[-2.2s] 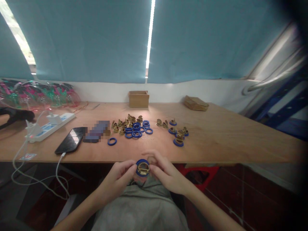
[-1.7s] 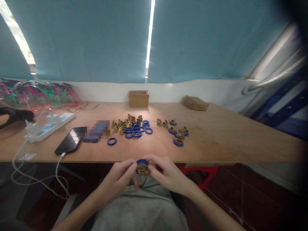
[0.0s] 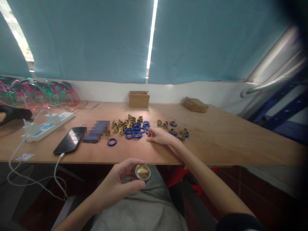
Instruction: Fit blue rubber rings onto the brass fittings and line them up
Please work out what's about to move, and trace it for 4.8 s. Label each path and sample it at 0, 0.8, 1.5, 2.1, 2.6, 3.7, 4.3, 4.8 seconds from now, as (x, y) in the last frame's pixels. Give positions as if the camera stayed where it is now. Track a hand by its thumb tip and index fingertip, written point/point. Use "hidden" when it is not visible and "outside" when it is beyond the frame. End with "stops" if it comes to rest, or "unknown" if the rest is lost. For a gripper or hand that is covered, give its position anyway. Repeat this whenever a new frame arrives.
blue rubber ring: (142, 173) (144, 176) (144, 177) (144, 175) (145, 178) (137, 167) (139, 173) (141, 175)
brass fitting: (142, 172) (144, 175) (144, 175) (144, 174) (145, 177) (139, 167) (141, 172) (141, 175)
left hand: (145, 184)/(147, 166) (146, 188)/(148, 168) (146, 189)/(148, 169) (145, 187)/(148, 168) (147, 191)/(149, 170) (143, 178)/(140, 160) (146, 185)/(144, 164) (148, 188)/(145, 167)
right hand: (147, 138)/(147, 134) (148, 138)/(148, 135) (148, 139)/(149, 136) (152, 134)/(155, 137) (150, 140)/(151, 138) (154, 153)/(151, 157) (152, 158)/(154, 168) (148, 170)/(149, 176)

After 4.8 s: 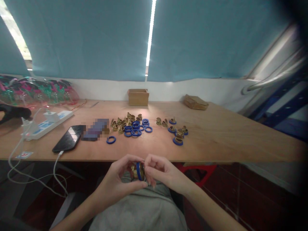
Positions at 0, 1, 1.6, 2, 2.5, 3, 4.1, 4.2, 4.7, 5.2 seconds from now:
blue rubber ring: (139, 171) (137, 174) (137, 174) (139, 175) (139, 176) (139, 176) (141, 180) (141, 181) (142, 183) (145, 176)
brass fitting: (140, 171) (140, 174) (140, 175) (142, 176) (142, 178) (142, 176) (142, 181) (143, 182) (143, 184) (145, 175)
left hand: (146, 184)/(144, 164) (137, 178)/(143, 169) (137, 176)/(148, 168) (138, 177)/(147, 171) (140, 178)/(147, 171) (141, 178)/(146, 169) (141, 183)/(144, 175) (140, 184)/(145, 177) (139, 187)/(147, 181) (148, 187)/(149, 167)
right hand: (146, 167)/(147, 172) (145, 180)/(148, 187) (146, 179)/(144, 186) (145, 181)/(145, 187) (145, 182)/(143, 189) (145, 181)/(145, 191) (147, 188)/(148, 203) (148, 189)/(147, 203) (147, 188)/(145, 201) (144, 178)/(149, 177)

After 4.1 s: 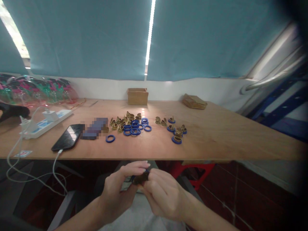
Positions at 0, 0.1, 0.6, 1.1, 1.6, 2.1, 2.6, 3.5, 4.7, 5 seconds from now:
blue rubber ring: (140, 177) (140, 178) (141, 180) (143, 174) (145, 180) (143, 177) (140, 176) (170, 144) stops
brass fitting: (141, 178) (141, 179) (141, 181) (144, 172) (145, 180) (142, 177) (138, 176) (170, 142) stops
blue rubber ring: (110, 139) (110, 139) (110, 139) (110, 139) (110, 139) (110, 139) (110, 139) (111, 139) (112, 139) (117, 143)
brass fitting: hidden hidden hidden hidden hidden hidden hidden hidden (122, 123) (128, 134)
left hand: (139, 181)/(143, 173) (139, 181)/(143, 174) (137, 184)/(145, 178) (147, 185)/(147, 165) (150, 196)/(150, 168) (146, 186)/(148, 168) (142, 188)/(140, 171) (113, 143)/(114, 138) (114, 141)/(113, 137) (118, 147)/(116, 139)
right hand: (146, 185)/(146, 199) (146, 186)/(146, 199) (145, 186)/(143, 198) (142, 175)/(148, 174) (147, 173)/(150, 172) (148, 171)/(149, 162) (143, 185)/(144, 179) (171, 138)/(173, 142) (115, 127)/(117, 124) (127, 138)/(122, 134)

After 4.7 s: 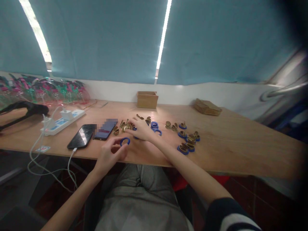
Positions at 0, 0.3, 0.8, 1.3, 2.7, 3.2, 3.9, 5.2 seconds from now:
blue rubber ring: (125, 142) (132, 147) (155, 176) (158, 173) (158, 175) (159, 173) (156, 177) (156, 169)
brass fitting: (133, 126) (141, 138) (153, 175) (154, 172) (155, 176) (157, 174) (154, 176) (154, 173)
left hand: (126, 144)/(124, 140) (131, 151)/(129, 142) (153, 183)/(154, 169) (157, 183)/(154, 166) (152, 174)/(156, 174) (155, 177)/(156, 171) (156, 186)/(155, 169) (152, 171)/(156, 165)
right hand: (127, 130)/(128, 126) (140, 143)/(135, 137) (156, 183)/(150, 170) (160, 176)/(155, 167) (161, 174)/(157, 167) (162, 169)/(160, 166) (158, 177)/(157, 165) (162, 175)/(158, 171)

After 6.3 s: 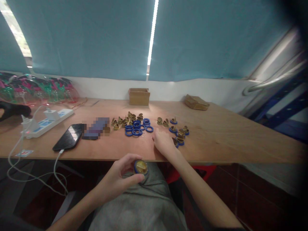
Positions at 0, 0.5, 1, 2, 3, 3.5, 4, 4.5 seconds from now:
left hand: (144, 177)/(144, 161) (143, 177)/(145, 162) (143, 179)/(145, 163) (145, 183)/(147, 167) (145, 184)/(147, 168) (143, 179)/(145, 163) (140, 171)/(141, 157) (145, 181)/(143, 162)
right hand: (152, 138)/(154, 133) (146, 145)/(146, 142) (149, 142)/(147, 139) (149, 143)/(150, 140) (150, 141)/(149, 142) (150, 132)/(153, 138) (154, 145)/(153, 155) (156, 156)/(157, 162)

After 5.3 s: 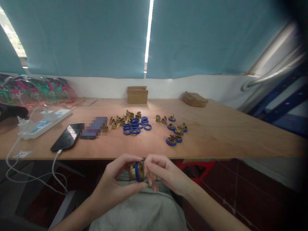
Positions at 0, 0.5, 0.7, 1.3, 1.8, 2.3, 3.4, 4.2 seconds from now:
blue rubber ring: (138, 171) (139, 173) (139, 173) (139, 175) (137, 179) (140, 178) (139, 178) (139, 174)
brass fitting: (138, 171) (138, 173) (138, 173) (141, 174) (139, 179) (140, 181) (140, 180) (142, 173)
left hand: (144, 184)/(141, 162) (146, 186)/(143, 165) (145, 186)/(142, 166) (142, 183)/(143, 166) (133, 179)/(145, 174) (134, 181)/(144, 177) (144, 184)/(146, 170) (141, 180)/(147, 168)
right hand: (147, 162)/(146, 173) (144, 171)/(146, 174) (143, 174)/(147, 174) (143, 180)/(152, 184) (142, 182)/(143, 195) (141, 184)/(142, 195) (144, 176)/(150, 180) (146, 179)/(143, 161)

